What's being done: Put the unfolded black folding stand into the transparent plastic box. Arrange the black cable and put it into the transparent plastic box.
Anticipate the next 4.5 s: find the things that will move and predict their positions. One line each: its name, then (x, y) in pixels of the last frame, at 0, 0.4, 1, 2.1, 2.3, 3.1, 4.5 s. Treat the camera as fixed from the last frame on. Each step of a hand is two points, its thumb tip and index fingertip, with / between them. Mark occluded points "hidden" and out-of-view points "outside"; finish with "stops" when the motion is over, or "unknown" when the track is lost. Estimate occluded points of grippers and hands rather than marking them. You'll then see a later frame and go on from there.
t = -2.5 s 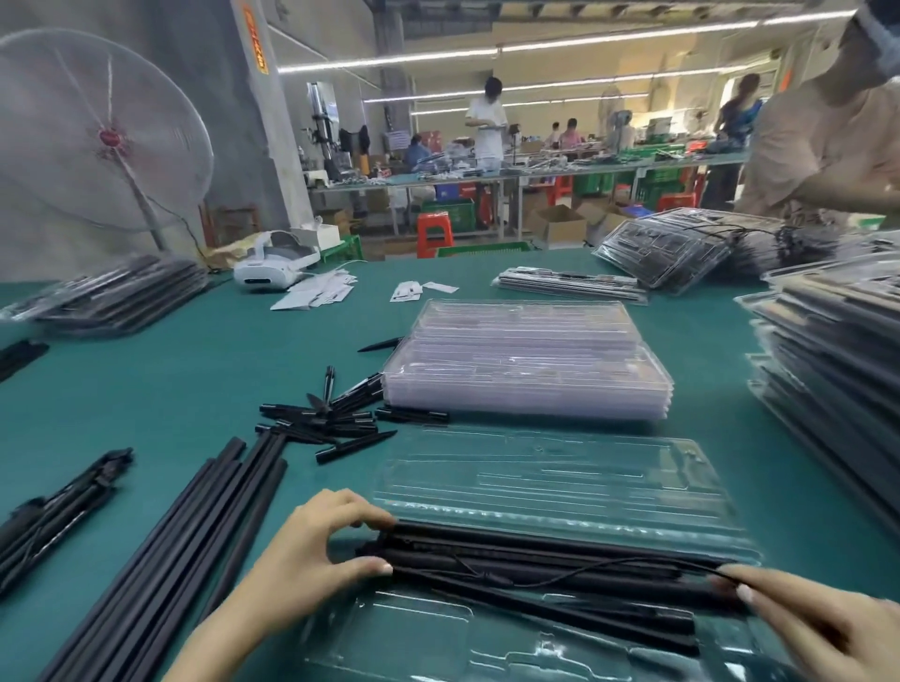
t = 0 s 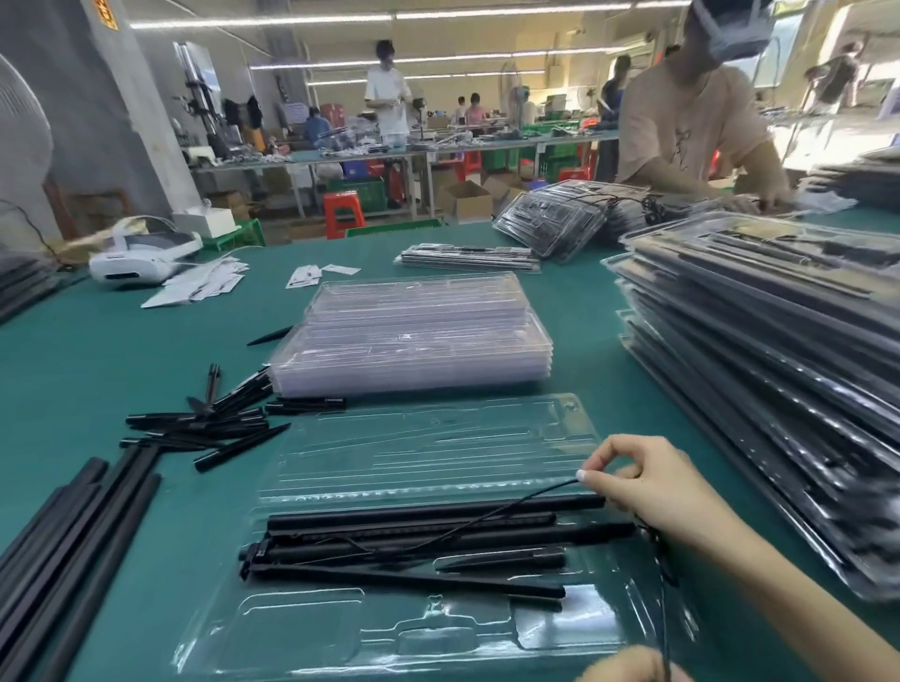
black folding stand: (429, 544) (429, 544) (429, 544) (429, 544) (429, 544) (429, 544) (404, 527)

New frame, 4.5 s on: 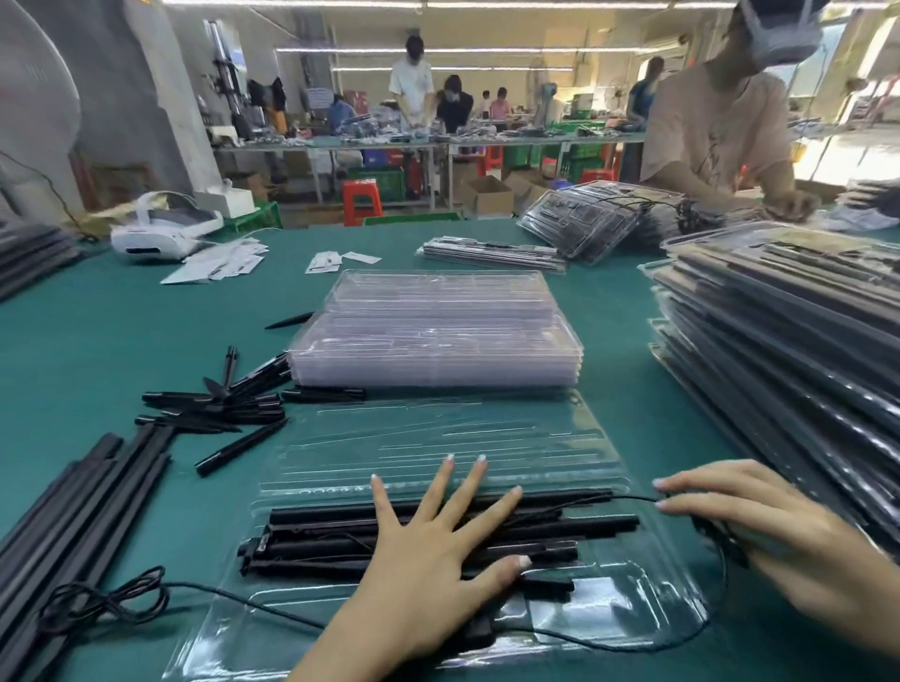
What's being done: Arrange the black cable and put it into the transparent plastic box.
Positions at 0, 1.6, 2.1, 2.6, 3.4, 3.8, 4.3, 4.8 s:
black cable with inline controller: (485, 629) (504, 626) (519, 621) (535, 625) (531, 610) (529, 626) (422, 634) (421, 634)
left hand: (526, 563)/(533, 489) (538, 585)/(564, 521) (546, 597)/(566, 524) (552, 611)/(570, 523) (551, 566)/(572, 524) (563, 592)/(575, 518) (557, 578)/(556, 577) (569, 646)/(558, 609)
right hand: (713, 512)/(655, 498) (726, 502)/(673, 488) (688, 540)/(682, 536) (621, 586)/(573, 571) (562, 652)/(584, 581) (577, 619)/(585, 595) (581, 603)/(611, 594) (628, 652)/(596, 581)

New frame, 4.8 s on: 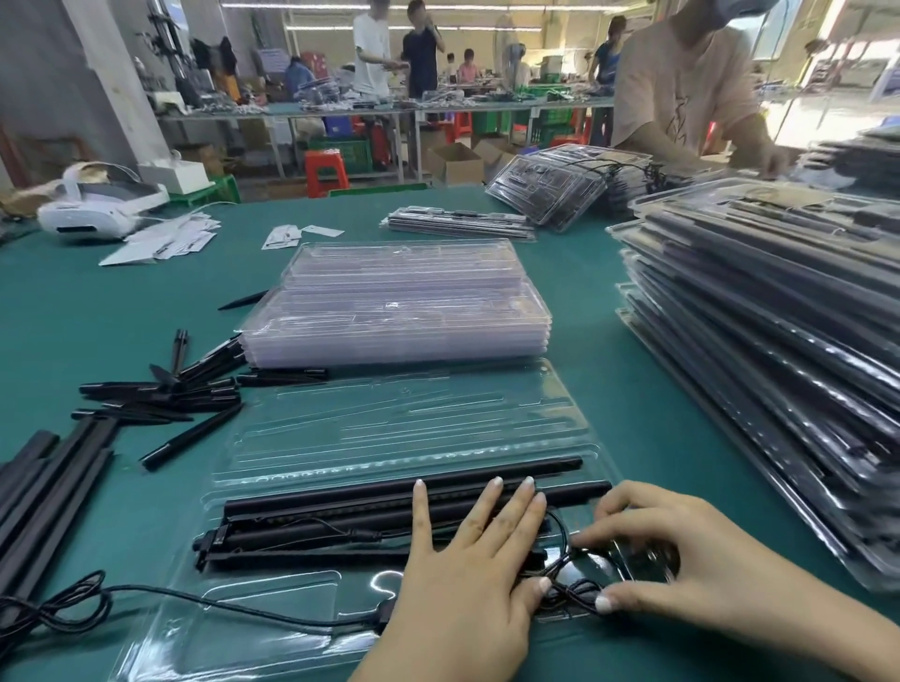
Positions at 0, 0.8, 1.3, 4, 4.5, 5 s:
black folding stand: (394, 520) (397, 519) (397, 520) (409, 511) (410, 508) (412, 504)
black cable with inline controller: (390, 616) (403, 614) (403, 614) (424, 603) (421, 596) (417, 589)
transparent hinged plastic box: (399, 499) (399, 499) (399, 499) (424, 487) (427, 495) (409, 544)
left hand: (540, 614)/(530, 577) (533, 592)/(528, 539) (528, 593)/(516, 533) (551, 568)/(547, 548) unknown
right hand: (596, 618)/(566, 549) (593, 578)/(566, 558) (580, 590)/(557, 585) (424, 382)/(414, 363) (396, 383)/(412, 366) (407, 473)/(397, 459)

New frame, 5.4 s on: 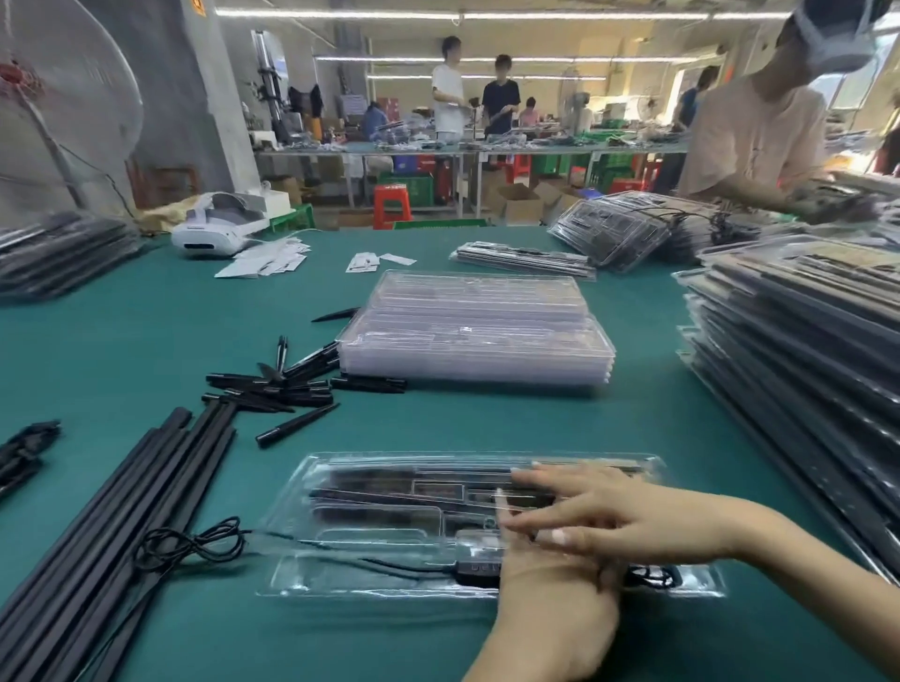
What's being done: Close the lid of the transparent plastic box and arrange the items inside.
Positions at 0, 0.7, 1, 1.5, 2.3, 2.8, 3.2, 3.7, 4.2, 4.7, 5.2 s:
black cable with inline controller: (478, 574) (477, 573) (476, 572) (478, 572) (472, 572) (482, 574) (439, 575) stops
left hand: (611, 539)/(614, 468) (624, 546)/(640, 492) (620, 543)/(644, 514) (630, 551)/(641, 521) (563, 664)/(539, 608) (560, 623)/(556, 653) outside/(586, 654) (593, 535)/(605, 507) (599, 550)/(604, 484) (640, 598)/(619, 491) (632, 590)/(609, 483)
right hand: (552, 542)/(499, 529) (681, 483)/(642, 494) (673, 492)/(642, 500) (662, 530)/(636, 524) (643, 580)/(627, 540) (643, 587)/(624, 542) (640, 579)/(614, 556) (636, 578)/(609, 535) (658, 572)/(618, 487) (660, 591)/(641, 519) (665, 552)/(663, 534)

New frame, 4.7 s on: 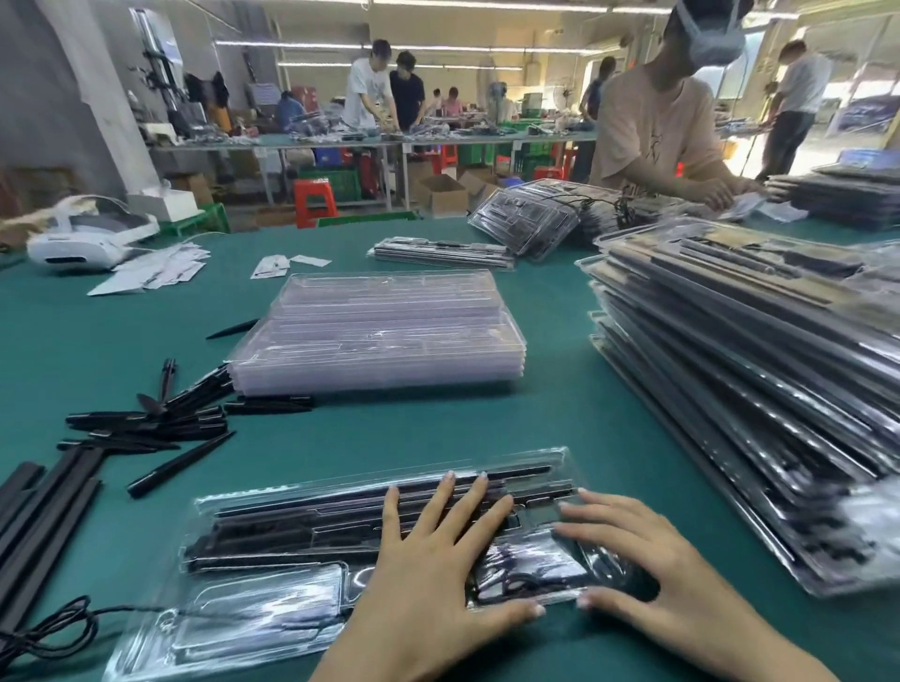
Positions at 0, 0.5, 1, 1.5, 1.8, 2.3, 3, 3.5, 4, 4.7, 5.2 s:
left hand: (543, 611)/(526, 495) (538, 601)/(518, 486) (533, 598)/(515, 483) (530, 571)/(516, 483) (533, 581)/(518, 484) (529, 577)/(520, 482) (527, 576)/(519, 480) (526, 576)/(518, 480) (526, 578)/(518, 479) (528, 569)/(516, 476) (526, 570)/(516, 479)
right hand: (568, 595)/(549, 520) (573, 552)/(573, 531) (580, 532)/(591, 542) (612, 561)/(615, 567) (602, 605)/(555, 508) (572, 581)/(549, 506) (578, 582)/(568, 533) (580, 592)/(558, 520) (572, 579)/(553, 537) (551, 593)/(545, 570) (561, 586)/(552, 542)

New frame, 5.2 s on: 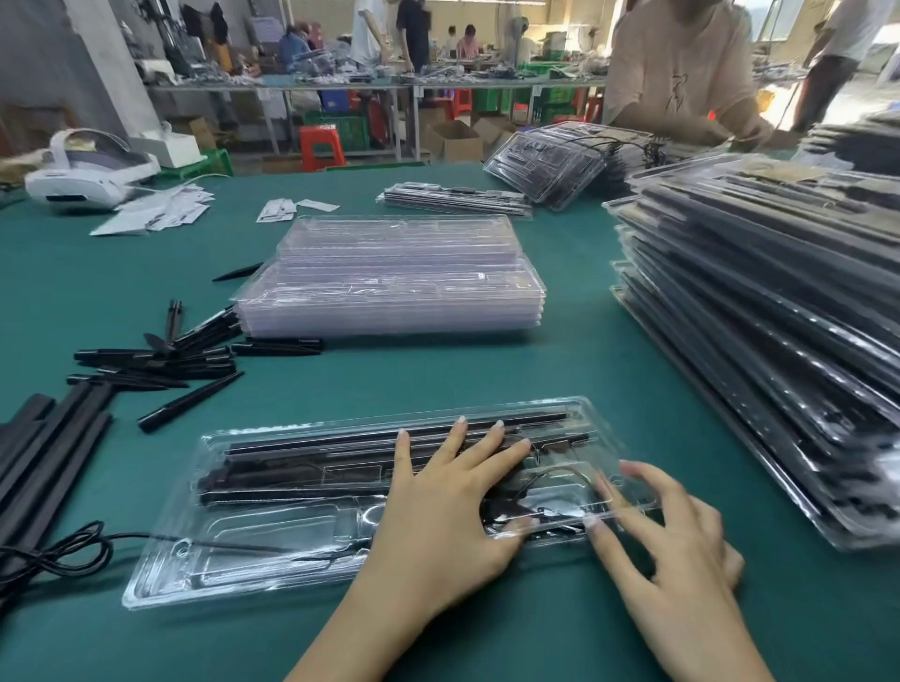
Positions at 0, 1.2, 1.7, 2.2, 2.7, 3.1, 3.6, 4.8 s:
black cable with inline controller: (359, 548) (383, 543) stops
transparent hinged plastic box: (391, 496) (385, 501) (379, 502) (381, 507) (379, 508) (377, 511) (394, 498) (411, 490)
left hand: (540, 512)/(533, 423) (553, 542)/(564, 468) (586, 492)/(595, 428) (588, 495)/(563, 410) (589, 492)/(566, 410) (594, 489)/(562, 416) (439, 423)/(448, 371) (433, 505)/(420, 405)
right hand: (575, 529)/(567, 486) (615, 555)/(605, 507) (617, 519)/(605, 507) (605, 499)/(513, 368) (604, 502)/(508, 387) (603, 506)/(499, 363) (601, 476)/(535, 381) (414, 503)/(430, 395)

